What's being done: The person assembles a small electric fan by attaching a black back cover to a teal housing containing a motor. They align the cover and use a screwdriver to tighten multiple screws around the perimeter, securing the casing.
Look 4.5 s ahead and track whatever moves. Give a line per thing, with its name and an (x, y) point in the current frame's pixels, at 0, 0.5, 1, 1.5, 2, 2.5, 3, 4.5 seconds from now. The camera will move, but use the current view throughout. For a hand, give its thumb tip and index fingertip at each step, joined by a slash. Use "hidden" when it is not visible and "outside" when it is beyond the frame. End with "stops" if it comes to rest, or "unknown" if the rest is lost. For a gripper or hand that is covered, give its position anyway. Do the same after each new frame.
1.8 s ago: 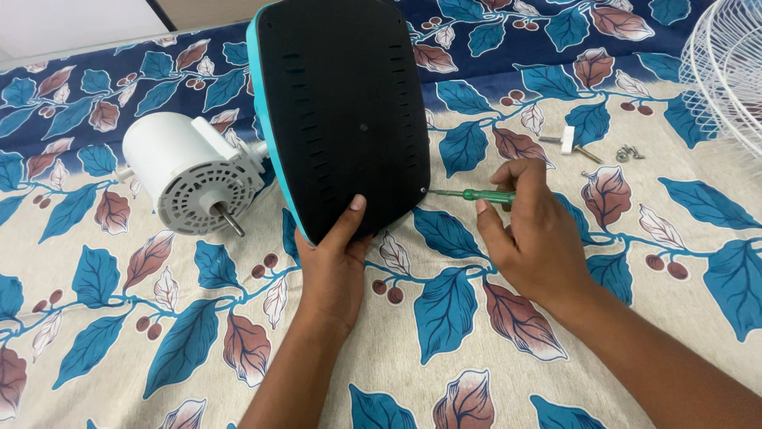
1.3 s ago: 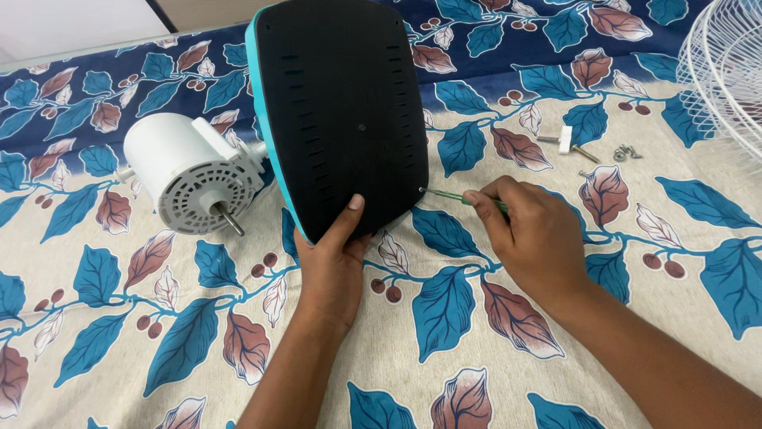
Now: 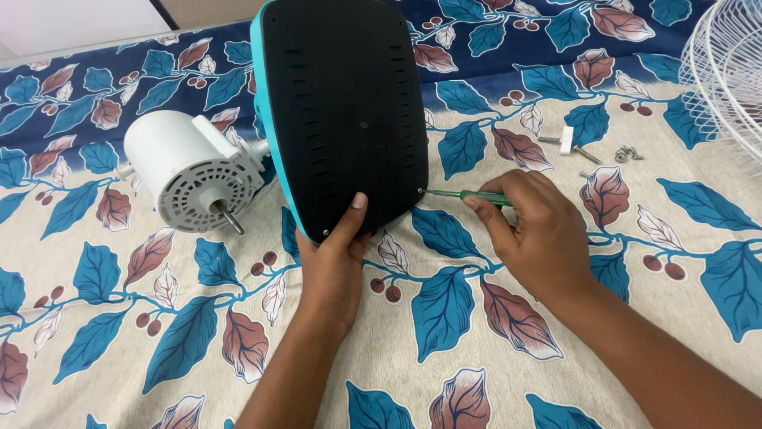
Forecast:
teal fan base with black cover: (344, 116) (349, 113) (386, 90) (393, 90) (384, 97) (379, 87) (381, 84) (392, 100)
green screwdriver: (476, 197) (474, 202) (469, 203) (472, 208) (460, 207) (452, 205) (451, 204) (451, 214)
small silver screw: (421, 191) (420, 193) (413, 186) (404, 190) (393, 194) (395, 191) (395, 190) (394, 203)
left hand: (365, 203)/(330, 196) (383, 209)/(348, 185) (399, 217)/(383, 191) (409, 190)/(361, 157) (370, 167)/(353, 149) (359, 165)/(353, 156) (361, 165)/(355, 160) (368, 168)/(358, 161)
right hand: (471, 201)/(490, 200) (470, 211)/(483, 193) (464, 211)/(476, 198) (469, 216)/(478, 202) (462, 219)/(456, 200) (464, 219)/(461, 199) (464, 218)/(459, 199) (463, 221)/(450, 216)

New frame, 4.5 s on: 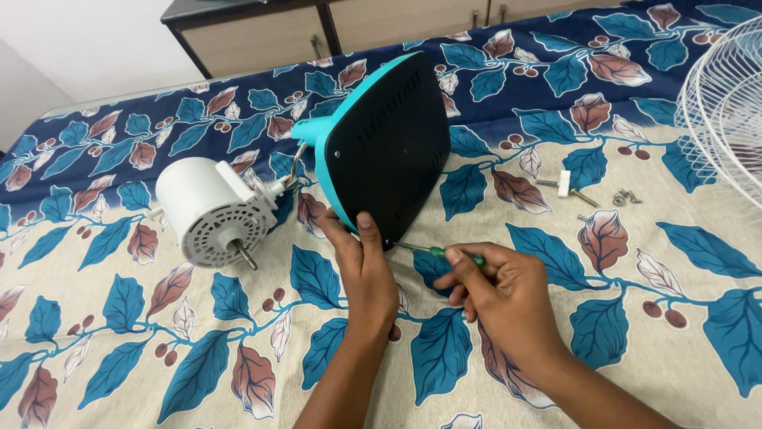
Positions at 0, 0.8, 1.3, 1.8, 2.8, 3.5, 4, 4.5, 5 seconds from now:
teal fan base with black cover: (385, 149) (397, 152) (397, 149) (391, 146) (391, 147) (397, 146) (391, 153) (333, 185) (358, 173)
green screwdriver: (443, 253) (429, 260) (437, 261) (441, 257) (435, 254) (439, 258) (435, 264) (476, 233) (477, 235)
left hand: (361, 213)/(355, 203) (366, 211)/(361, 209) (368, 211)/(363, 208) (362, 211)/(358, 205) (363, 210)/(356, 202) (368, 208)/(364, 208) (360, 214)/(353, 207) (266, 229)/(241, 224) (329, 159)/(304, 123)
right hand: (454, 260)/(442, 254) (430, 275)/(431, 259) (426, 269)/(419, 259) (429, 268)/(424, 261) (438, 268)/(428, 247) (436, 267)/(428, 255) (431, 271)/(419, 261) (464, 263)/(453, 235) (459, 265)/(453, 242)

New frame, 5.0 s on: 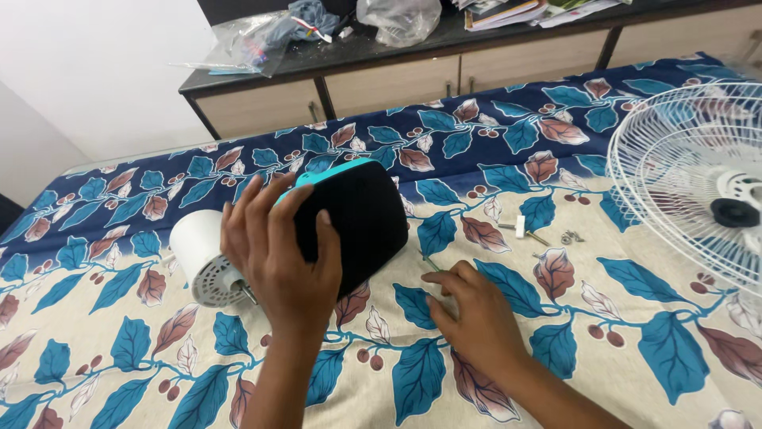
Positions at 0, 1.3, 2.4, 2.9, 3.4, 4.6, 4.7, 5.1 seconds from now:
teal fan base with black cover: (345, 224) (348, 263) (360, 246) (351, 239) (343, 245) (353, 258) stops
green screwdriver: (441, 273) (534, 282) (547, 289) (547, 289) (547, 289) (547, 289) (547, 289) (549, 276)
left hand: (323, 214)/(305, 189) (284, 277)/(256, 243) (313, 273)/(268, 237) (339, 275)/(276, 236) (337, 274)/(276, 238) stops
right hand: (431, 300)/(426, 280) (529, 286)/(522, 270) (291, 248)/(289, 232) (293, 244)/(290, 232) (297, 250)/(283, 236) (533, 257)/(551, 240) (575, 286)/(602, 265) (579, 274)/(603, 266)

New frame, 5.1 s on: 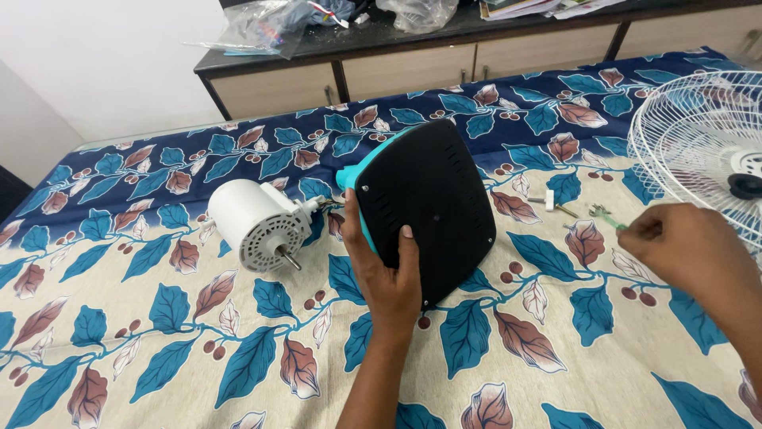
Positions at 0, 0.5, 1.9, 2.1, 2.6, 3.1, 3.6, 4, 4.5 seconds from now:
teal fan base with black cover: (423, 212) (421, 211) (418, 207) (418, 207) (418, 206) (415, 205) (414, 201) (411, 200) (412, 195)
green screwdriver: (619, 226) (405, 149) (391, 155) (389, 158) (384, 166) (378, 171) (381, 180) (378, 178) (382, 166)
right hand: (620, 241)/(642, 235) (416, 172)/(409, 147) (428, 188)/(413, 170) (427, 190)/(412, 172) (421, 191)/(408, 169) (413, 194)/(416, 174) (404, 204)/(413, 183) (409, 206)/(414, 185) (411, 204)/(419, 179)

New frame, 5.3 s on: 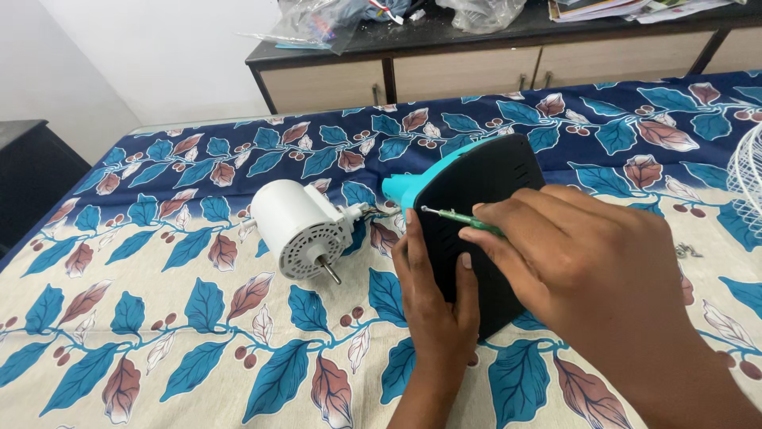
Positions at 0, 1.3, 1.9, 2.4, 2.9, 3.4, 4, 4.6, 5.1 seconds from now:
green screwdriver: (473, 222) (459, 220) (474, 233) (455, 223) (457, 222) (472, 231) (458, 216) (462, 224) (449, 222)
right hand: (478, 242)/(497, 221) (470, 243)/(480, 227) (468, 249)/(475, 221) (456, 239)/(476, 230) (461, 243)/(471, 226) (479, 248)/(484, 225) (483, 237)/(469, 212) (473, 249)/(479, 226) (457, 246)/(467, 223)

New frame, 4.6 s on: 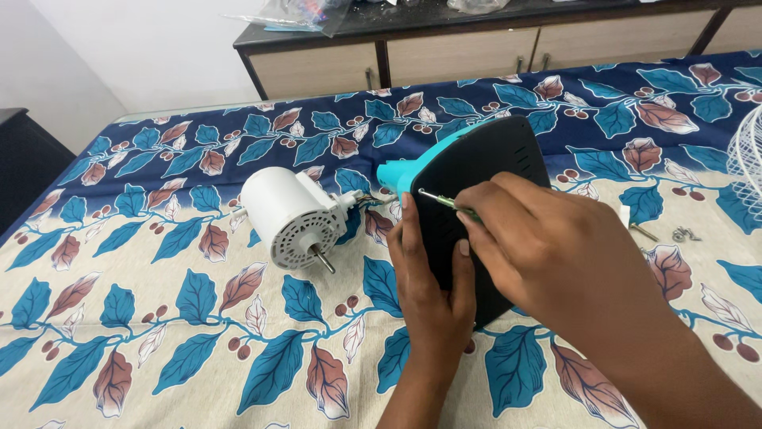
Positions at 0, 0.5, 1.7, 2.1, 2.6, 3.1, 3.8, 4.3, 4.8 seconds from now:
teal fan base with black cover: (472, 209) (471, 209) (465, 214) (468, 216) (472, 224) stops
green screwdriver: (457, 205) (443, 202) (433, 200) (437, 200) (454, 204) (447, 195) (437, 200) stops
left hand: (458, 245)/(404, 196) (455, 245)/(403, 196) (469, 245)/(388, 192) (467, 244)/(390, 191) (471, 245)/(388, 192) (469, 243)/(383, 191) (470, 243)/(388, 190) stops
right hand: (469, 230)/(474, 206) (452, 228)/(462, 203) (480, 220)/(446, 188) (461, 226)/(446, 192) (468, 226)/(459, 198) (464, 214)/(466, 189) (452, 225)/(449, 196) (464, 229)/(449, 193) (470, 219)/(452, 190)

